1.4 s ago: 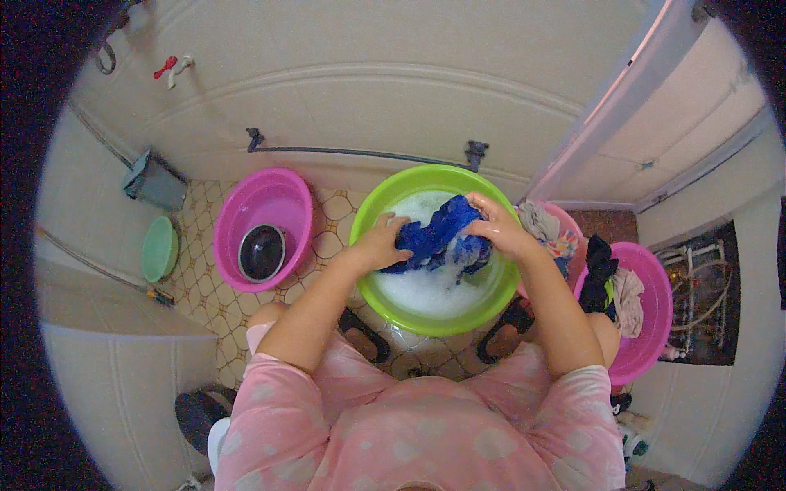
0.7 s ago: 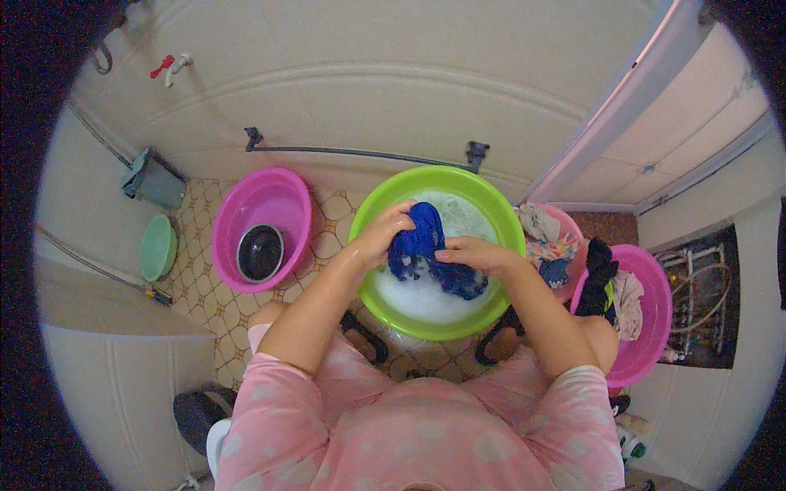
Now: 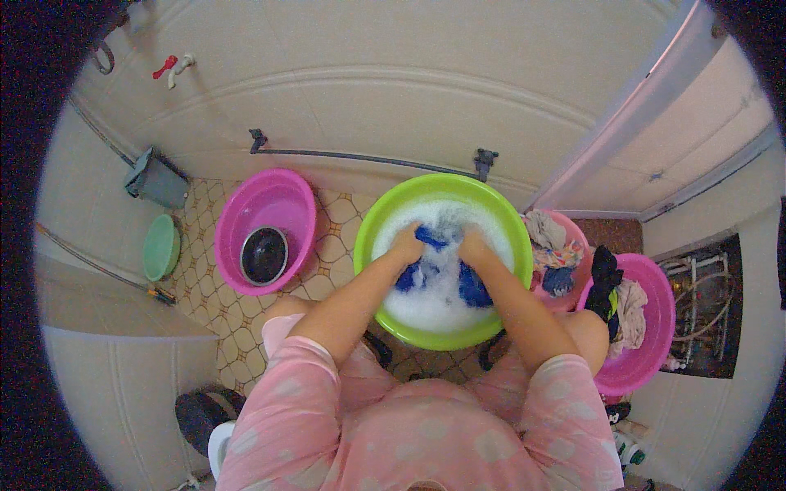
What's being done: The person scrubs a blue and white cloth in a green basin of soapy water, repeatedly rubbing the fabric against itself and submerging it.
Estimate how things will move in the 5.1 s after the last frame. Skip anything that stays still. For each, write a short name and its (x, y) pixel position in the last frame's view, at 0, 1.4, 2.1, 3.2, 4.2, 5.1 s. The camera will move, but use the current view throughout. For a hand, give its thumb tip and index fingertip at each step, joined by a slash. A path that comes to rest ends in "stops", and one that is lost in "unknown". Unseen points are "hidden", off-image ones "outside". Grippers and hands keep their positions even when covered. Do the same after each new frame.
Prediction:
blue and white cloth: (438, 258) (428, 257) (427, 267) (413, 260) (433, 263) (428, 266)
left hand: (414, 250)/(409, 227) (414, 228)/(427, 229) (417, 219)/(435, 233) (407, 220)/(419, 227) (425, 228)/(430, 226) (420, 227)/(422, 226)
right hand: (444, 247)/(448, 230) (440, 241)/(453, 224) (427, 228)/(434, 231) (399, 261)/(407, 256) (437, 238)/(447, 229) (438, 228)/(443, 228)

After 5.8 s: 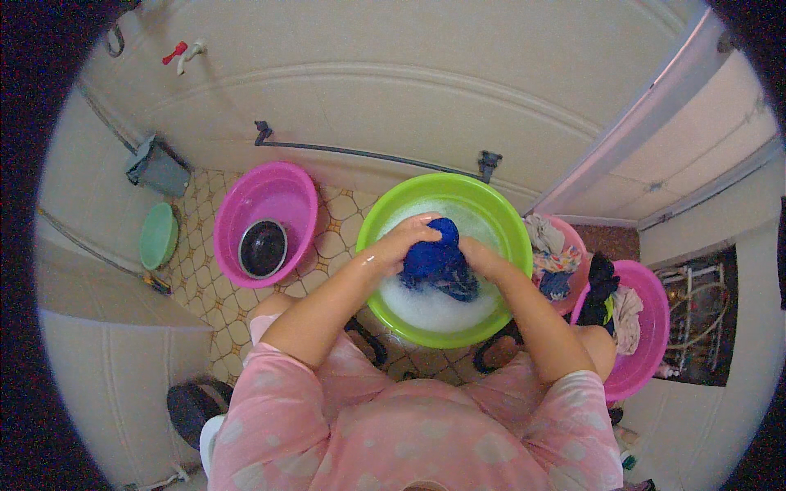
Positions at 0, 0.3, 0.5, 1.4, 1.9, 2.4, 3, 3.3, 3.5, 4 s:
blue and white cloth: (436, 260) (427, 244) (438, 245) (425, 261) (439, 256) (438, 257) (423, 261) (444, 259) (435, 257) (432, 262)
left hand: (440, 237)/(449, 225) (407, 204)/(417, 198) (418, 213)/(418, 205) (426, 211)/(436, 213) (432, 217)/(441, 222) (427, 246)/(432, 229) (427, 219)/(444, 235) (426, 221)/(440, 226) (427, 237)/(427, 223) (422, 223)/(442, 229)
right hand: (453, 233)/(441, 241) (456, 230)/(448, 236) (475, 215)/(471, 216) (419, 248)/(432, 235) (444, 228)/(452, 225) (447, 258)/(455, 232) (412, 256)/(419, 250) (444, 227)/(454, 225) (443, 254)/(456, 234) (428, 240)/(441, 228)

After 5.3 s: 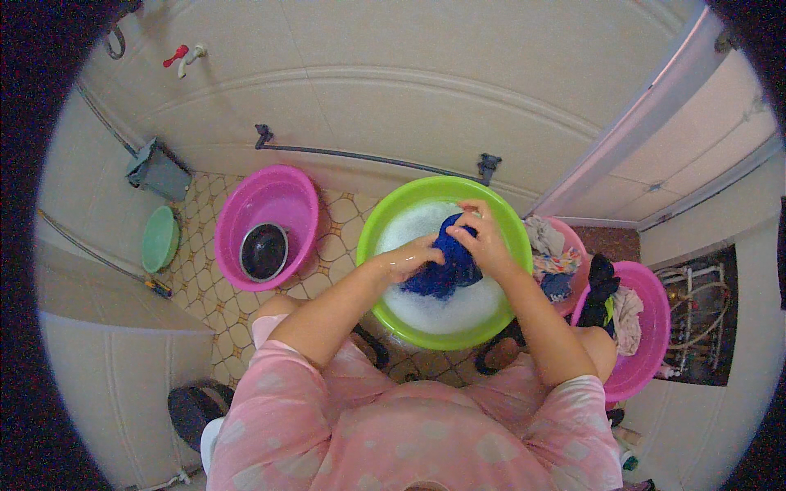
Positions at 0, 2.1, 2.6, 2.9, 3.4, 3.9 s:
blue and white cloth: (448, 260) (426, 254) (438, 254) (441, 259) (424, 255) (440, 262)
left hand: (443, 262)/(456, 249) (431, 221)/(440, 237) (429, 227)/(439, 232) (425, 232)/(431, 223) (424, 220)/(440, 231) (434, 223)/(442, 231)
right hand: (451, 235)/(457, 230) (415, 264)/(422, 254) (456, 234)/(468, 231) (459, 253)/(470, 234) (414, 259)/(423, 248) (451, 227)/(460, 225)

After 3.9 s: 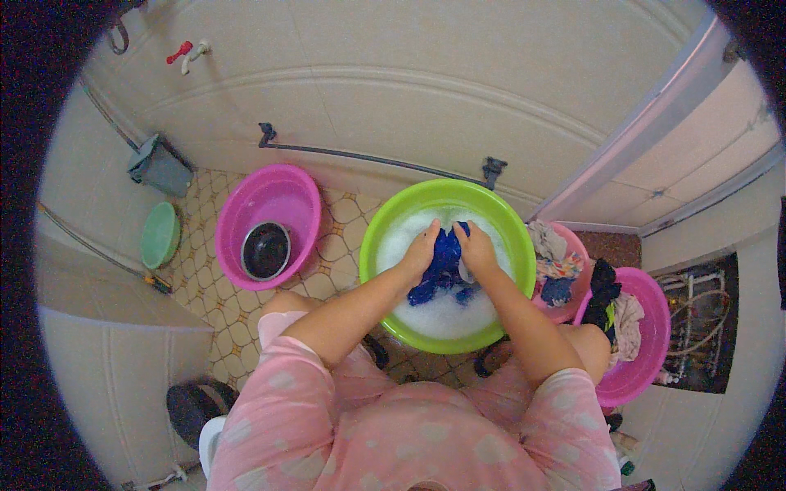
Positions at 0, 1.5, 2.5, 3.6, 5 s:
blue and white cloth: (442, 264) (443, 263) (428, 261) (437, 261) (462, 266)
left hand: (437, 225)/(445, 234) (435, 228)/(439, 233) (434, 217)/(441, 228) (432, 228)/(446, 231) (458, 285)/(462, 248)
right hand: (454, 230)/(462, 227) (455, 235)/(465, 227) (414, 263)/(423, 252) (442, 242)/(454, 233) (471, 217)/(464, 240)

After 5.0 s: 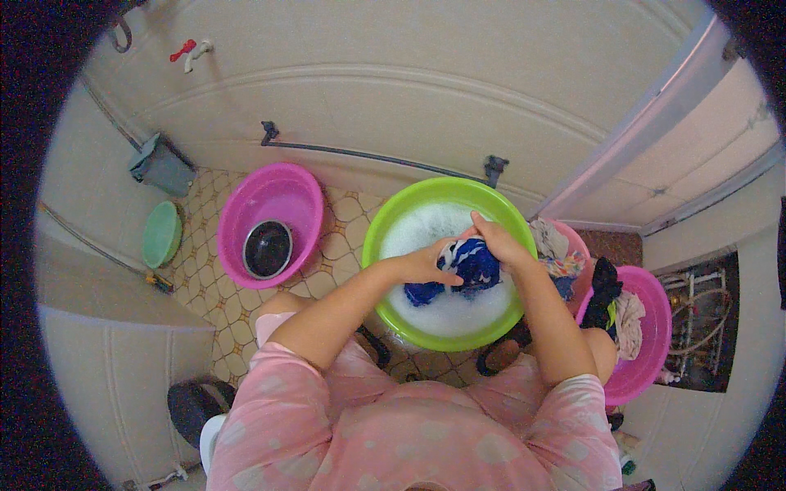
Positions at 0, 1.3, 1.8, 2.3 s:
blue and white cloth: (464, 265) (425, 257) (443, 262) (441, 260)
left hand: (460, 284)/(464, 247) (424, 220)/(442, 233) (425, 224)/(440, 232) (424, 228)/(441, 233)
right hand: (473, 216)/(466, 238) (416, 261)/(423, 259) (456, 229)/(469, 231) (454, 244)/(464, 237)

